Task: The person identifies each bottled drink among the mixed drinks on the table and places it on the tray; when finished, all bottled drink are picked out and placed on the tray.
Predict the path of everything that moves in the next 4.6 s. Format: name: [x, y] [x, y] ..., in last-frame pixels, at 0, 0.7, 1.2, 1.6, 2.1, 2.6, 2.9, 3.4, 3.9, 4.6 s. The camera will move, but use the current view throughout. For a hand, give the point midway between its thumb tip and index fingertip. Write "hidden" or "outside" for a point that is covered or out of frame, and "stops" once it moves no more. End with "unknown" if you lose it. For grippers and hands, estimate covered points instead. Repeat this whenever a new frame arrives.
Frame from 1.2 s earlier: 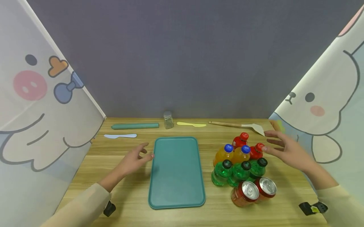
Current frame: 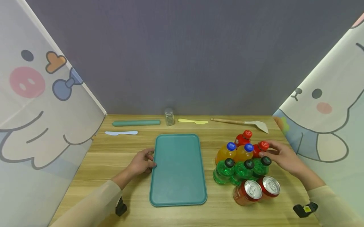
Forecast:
small red drink bottle: [259, 149] [263, 147] [272, 142] [276, 130] [244, 120] [201, 120] [183, 122] [165, 128] [160, 132] [159, 132]
right hand: [264, 151] [270, 148] [283, 139] [289, 125] [254, 112] [203, 112] [181, 114] [162, 121] [157, 126] [157, 127]

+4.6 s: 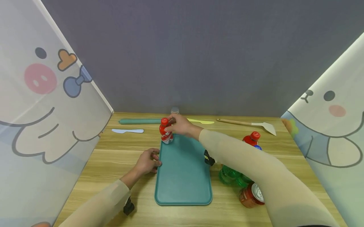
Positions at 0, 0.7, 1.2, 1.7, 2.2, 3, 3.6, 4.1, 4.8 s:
green soda bottle with black cap: [269, 172] [269, 172] [269, 172] [269, 172] [269, 172] [269, 172] [270, 172] [270, 171] [279, 164]
right hand: [164, 126] [173, 125] [204, 120] [241, 125] [271, 140] [277, 167] [274, 170] [275, 170] [289, 160]

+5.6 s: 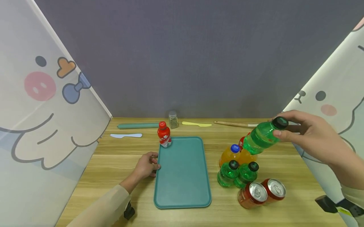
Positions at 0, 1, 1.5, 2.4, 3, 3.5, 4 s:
green soda bottle with black cap: [263, 137] [198, 127] [187, 128] [178, 136] stops
right hand: [277, 128] [199, 119] [185, 122] [175, 130] [175, 129] [176, 129] [181, 121]

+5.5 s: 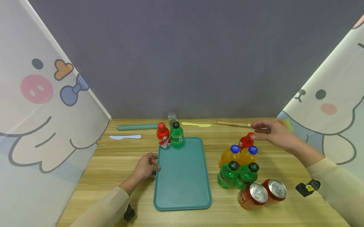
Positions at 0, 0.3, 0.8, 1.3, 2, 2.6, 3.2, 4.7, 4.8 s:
small red drink bottle: [246, 141] [246, 141] [246, 141] [246, 141] [249, 136] [241, 127] [215, 124] [192, 135] [192, 135]
right hand: [255, 132] [255, 136] [252, 141] [251, 142] [256, 132] [248, 119] [217, 115] [192, 129] [192, 130]

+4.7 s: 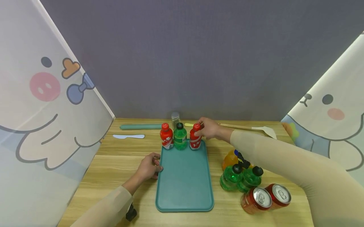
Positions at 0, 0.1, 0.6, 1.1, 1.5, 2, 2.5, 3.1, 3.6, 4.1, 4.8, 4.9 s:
orange soda bottle with blue cap: [252, 159] [252, 159] [252, 159] [252, 159] [252, 159] [252, 159] [252, 159] [251, 159] [251, 159] [256, 151] [254, 136] [250, 134]
right hand: [196, 131] [196, 131] [196, 130] [204, 125] [226, 127] [251, 140] [258, 155] [256, 158] [256, 159] [264, 146] [263, 128] [259, 126]

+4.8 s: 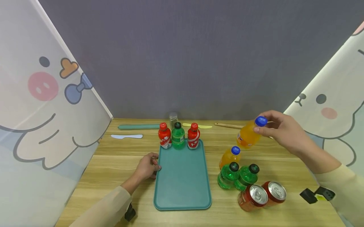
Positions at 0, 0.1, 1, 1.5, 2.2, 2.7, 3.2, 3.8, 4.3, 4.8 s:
orange soda bottle with blue cap: [250, 134] [246, 132] [197, 135] [180, 144] [167, 151] stops
right hand: [259, 126] [255, 124] [198, 127] [177, 139] [161, 147] [159, 145] [160, 146] [175, 135] [210, 133] [245, 149]

